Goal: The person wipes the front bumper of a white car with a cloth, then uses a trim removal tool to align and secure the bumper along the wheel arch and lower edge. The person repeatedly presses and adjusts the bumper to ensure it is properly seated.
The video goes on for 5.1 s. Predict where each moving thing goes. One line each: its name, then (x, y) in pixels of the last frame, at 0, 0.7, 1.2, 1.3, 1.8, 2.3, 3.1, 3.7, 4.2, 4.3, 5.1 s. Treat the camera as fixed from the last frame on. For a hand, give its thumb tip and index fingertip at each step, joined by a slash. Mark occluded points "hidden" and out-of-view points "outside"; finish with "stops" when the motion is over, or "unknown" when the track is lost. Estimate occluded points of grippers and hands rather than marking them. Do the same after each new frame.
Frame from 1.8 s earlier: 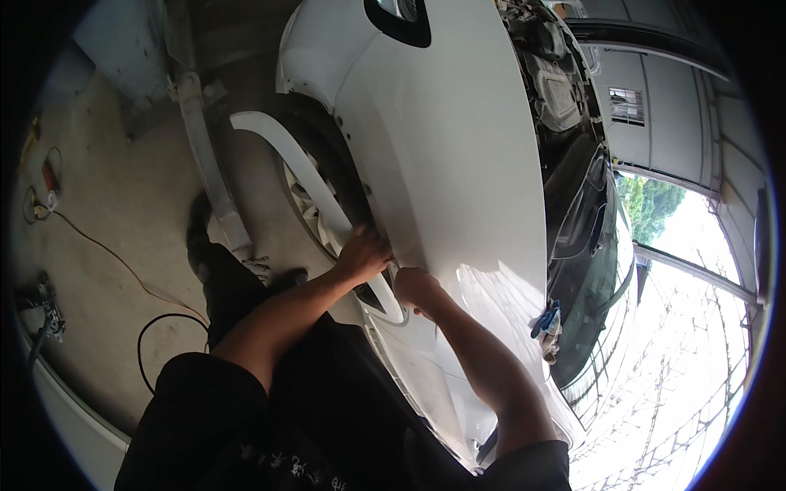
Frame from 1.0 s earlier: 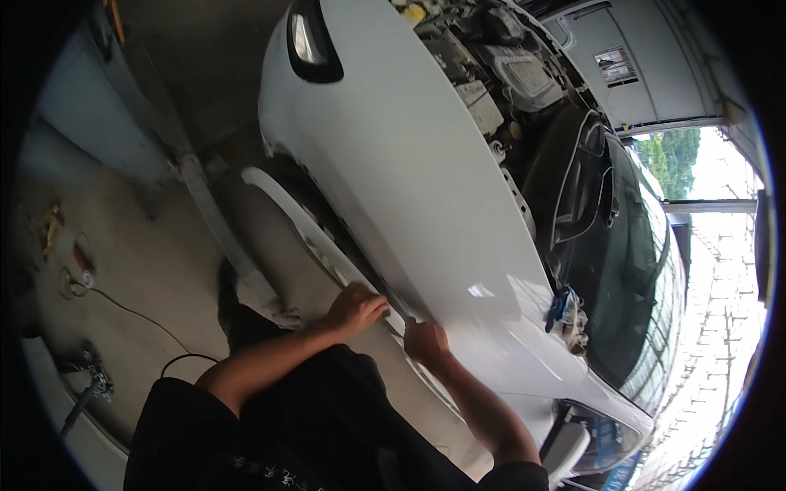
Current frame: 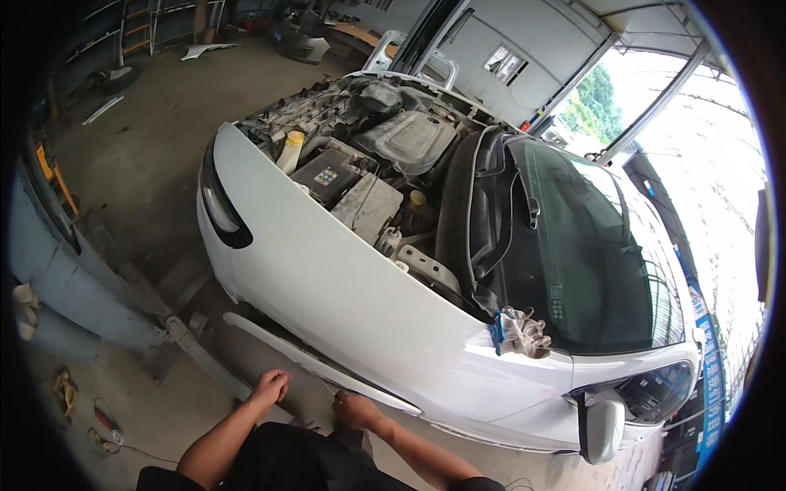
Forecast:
white wheel arch trim: (314, 366) (312, 368) (301, 363) (303, 362) (304, 364) (300, 350) (291, 343) (284, 340) stops
metal trim removal tool: (329, 390) (333, 380) (333, 369) (335, 367) (331, 367) (318, 352) (307, 347) (311, 346) (309, 343) (311, 343) (322, 347)
bunch of small plastic clips: (300, 389) (301, 346) hidden hidden hidden hidden hidden hidden hidden hidden hidden
left hand: (285, 377)/(290, 379) (304, 349)/(298, 340) (307, 349)/(300, 337) (307, 348)/(299, 337) (307, 348)/(299, 340) (314, 349)/(304, 343) stops
right hand: (336, 405)/(340, 402) (340, 394)/(341, 394) (338, 384)/(337, 383) (339, 382)/(340, 382) (338, 383)/(339, 383) (332, 367)/(337, 361) (321, 366)/(328, 363) (335, 364)/(337, 368) (329, 353)/(335, 357) (328, 351)/(333, 355) (334, 362)/(340, 356)

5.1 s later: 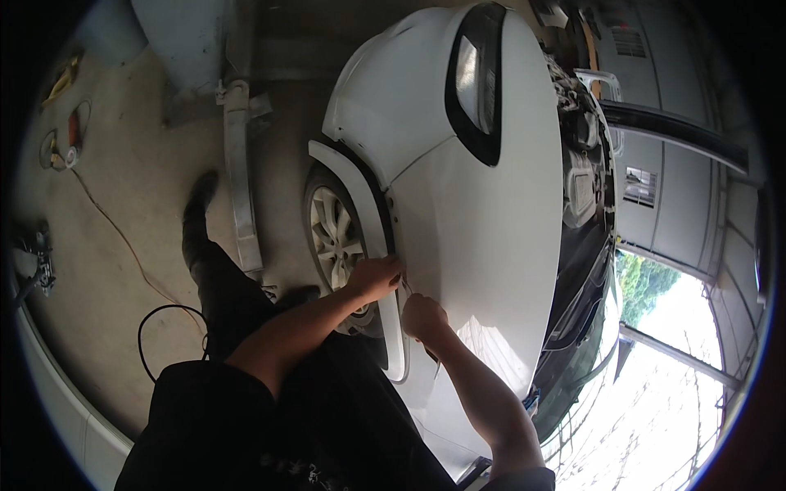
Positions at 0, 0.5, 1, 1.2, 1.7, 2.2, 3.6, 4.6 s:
metal trim removal tool: (408, 288) (402, 289) (401, 266) (404, 282) hidden hidden (389, 223) (391, 216)
left hand: (398, 277)/(397, 268) (395, 278)/(396, 268) (391, 260)/(388, 248) (386, 262)/(383, 251) (372, 227)/(377, 227) (365, 232)/(362, 232) (382, 210)/(377, 204) (383, 216)/(382, 204)
right hand: (410, 314)/(414, 310) (405, 310)/(407, 313) (403, 293)/(407, 290) (410, 305)/(414, 301) (392, 280)/(395, 276) (388, 266)/(394, 262) (387, 247)/(387, 248) (394, 242)/(392, 250)

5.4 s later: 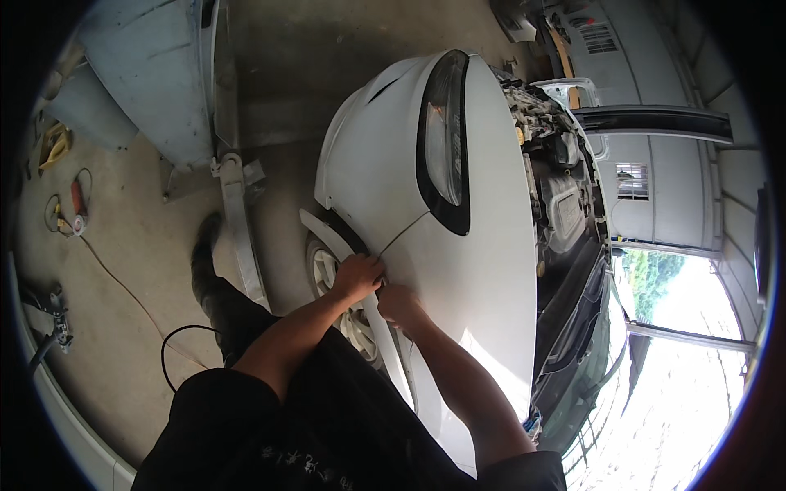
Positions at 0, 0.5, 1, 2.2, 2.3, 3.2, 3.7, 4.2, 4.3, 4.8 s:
white wheel arch trim: (371, 307) (366, 306) (362, 307) (373, 309) (373, 309) (364, 309) (362, 306) (354, 303) (366, 310) (366, 310)
metal trim removal tool: (384, 282) (386, 287) (383, 288) (385, 285) (384, 285) (385, 288) (384, 283) (388, 311) (391, 318) (367, 325)
bunch of small plastic clips: hidden hidden hidden hidden hidden hidden hidden (353, 263) (333, 262) (321, 325)
left hand: (378, 279)/(376, 271) (376, 281)/(375, 271) (375, 283)/(375, 270) (377, 280)/(377, 270) (377, 280)/(376, 270) (376, 281)/(375, 267) (374, 278)/(374, 265) (358, 267)/(356, 256) (341, 266)/(338, 257) (329, 313)/(336, 322)
right hand: (388, 309)/(390, 314) (386, 309)/(385, 317) (382, 308)/(384, 306) (388, 306)/(390, 305) (387, 305)/(389, 303) (384, 308)/(386, 308) (382, 302)/(383, 304) (389, 330)/(391, 328) (391, 334)/(392, 332) (361, 340)/(365, 333)

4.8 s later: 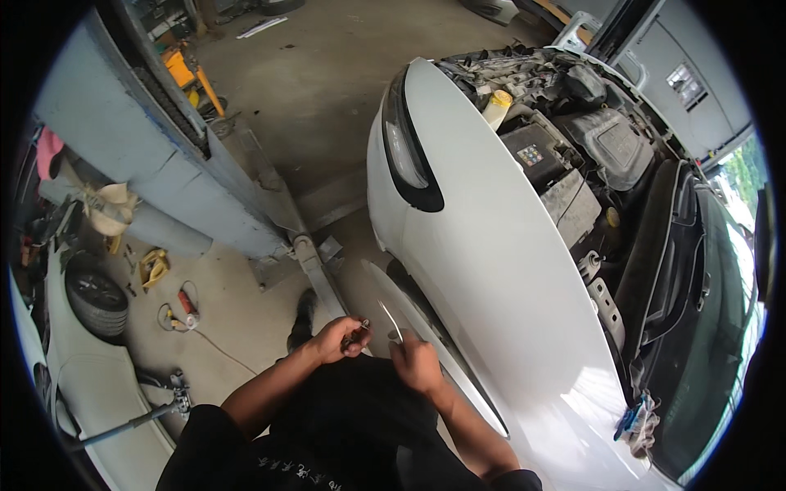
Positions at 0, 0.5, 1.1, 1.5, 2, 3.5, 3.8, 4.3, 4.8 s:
white wheel arch trim: (424, 334) (424, 334) (424, 334) (424, 334) (424, 334) (428, 348) (424, 356) (428, 358) (432, 357)
metal trim removal tool: (398, 331) (383, 372) (323, 438) outside outside (462, 473) (459, 472) (497, 463) (506, 448)
bunch of small plastic clips: (352, 336) (348, 390) (312, 428) (341, 464) outside hidden hidden hidden hidden
left hand: (358, 325)/(367, 333) (354, 379)/(361, 388) (331, 405)/(329, 432) (353, 463)/(361, 465) outside (465, 379)/(457, 386) (461, 387)/(455, 391) (466, 392)/(457, 396) (468, 397)/(457, 405)
right hand: (393, 347)/(400, 341) (364, 388)/(367, 378) (315, 444)/(329, 431) outside outside (462, 483)/(462, 482) (463, 480)/(463, 483) (495, 472)/(495, 474) (500, 462)/(498, 465)

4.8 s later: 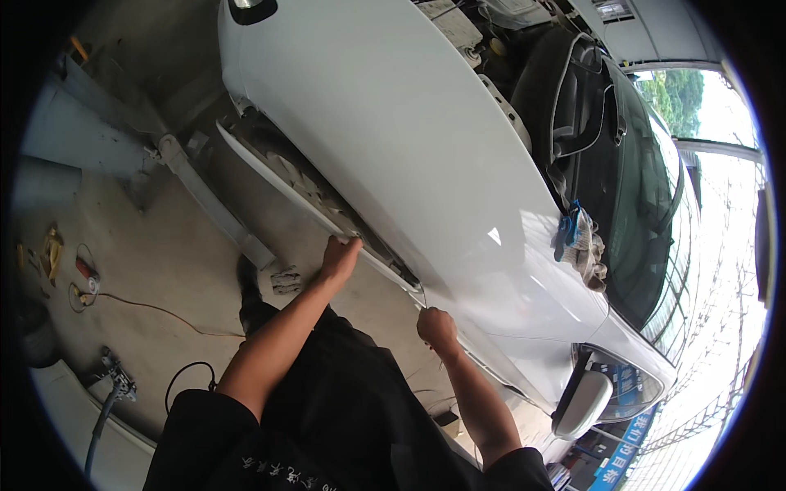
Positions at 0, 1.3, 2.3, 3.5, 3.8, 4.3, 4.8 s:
white wheel arch trim: (311, 211) (327, 211) (329, 206) (317, 206) (323, 208) (320, 214) (320, 198)
metal trim removal tool: (426, 302) (424, 291) (423, 290) (421, 294) (426, 311) (434, 321) (429, 317)
left hand: (358, 243)/(348, 255) (365, 240)/(354, 240) (366, 236)/(355, 238) (364, 232)/(348, 233) (382, 243)/(367, 237) (398, 264)/(386, 266) (402, 265)/(395, 272)
right hand: (425, 320)/(424, 325) (433, 320)/(433, 317) (425, 313)/(427, 312) (423, 317)/(425, 317) (426, 334)/(426, 333) (437, 335)/(436, 334) (433, 332)/(431, 316)

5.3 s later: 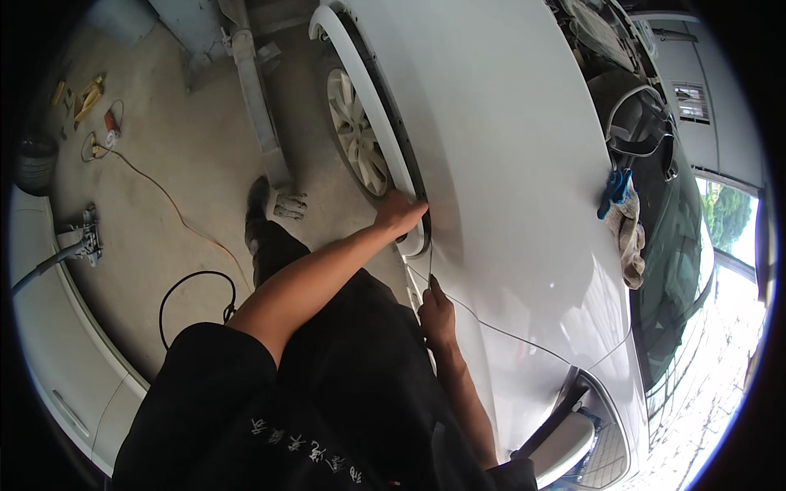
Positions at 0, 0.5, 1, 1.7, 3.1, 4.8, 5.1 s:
right hand: (428, 294)/(432, 278) (430, 314)/(431, 312) (429, 309)/(435, 309) (414, 297)/(424, 294) (423, 310)/(426, 308) (418, 313)/(422, 314) (430, 292)/(432, 297)

